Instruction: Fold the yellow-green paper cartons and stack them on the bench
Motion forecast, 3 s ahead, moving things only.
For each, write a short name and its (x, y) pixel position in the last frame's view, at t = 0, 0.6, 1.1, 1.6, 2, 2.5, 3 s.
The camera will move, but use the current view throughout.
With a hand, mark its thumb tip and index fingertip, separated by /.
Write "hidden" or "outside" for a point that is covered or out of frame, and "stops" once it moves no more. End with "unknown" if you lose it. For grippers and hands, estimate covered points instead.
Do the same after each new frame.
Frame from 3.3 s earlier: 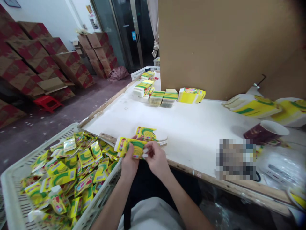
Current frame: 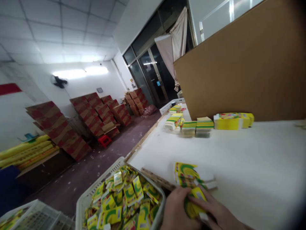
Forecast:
yellow-green paper carton: (195, 203) (193, 203) (174, 194) hidden hidden hidden hidden
yellow-green paper carton: (191, 173) (191, 173) (191, 173) (191, 173) (190, 170) (173, 190) (176, 194)
left hand: (198, 221)/(194, 193) (193, 218)/(193, 191) (178, 202)/(170, 183) (161, 189)/(156, 179) (176, 196)/(171, 184) (163, 183)/(173, 179) (169, 186)/(176, 186)

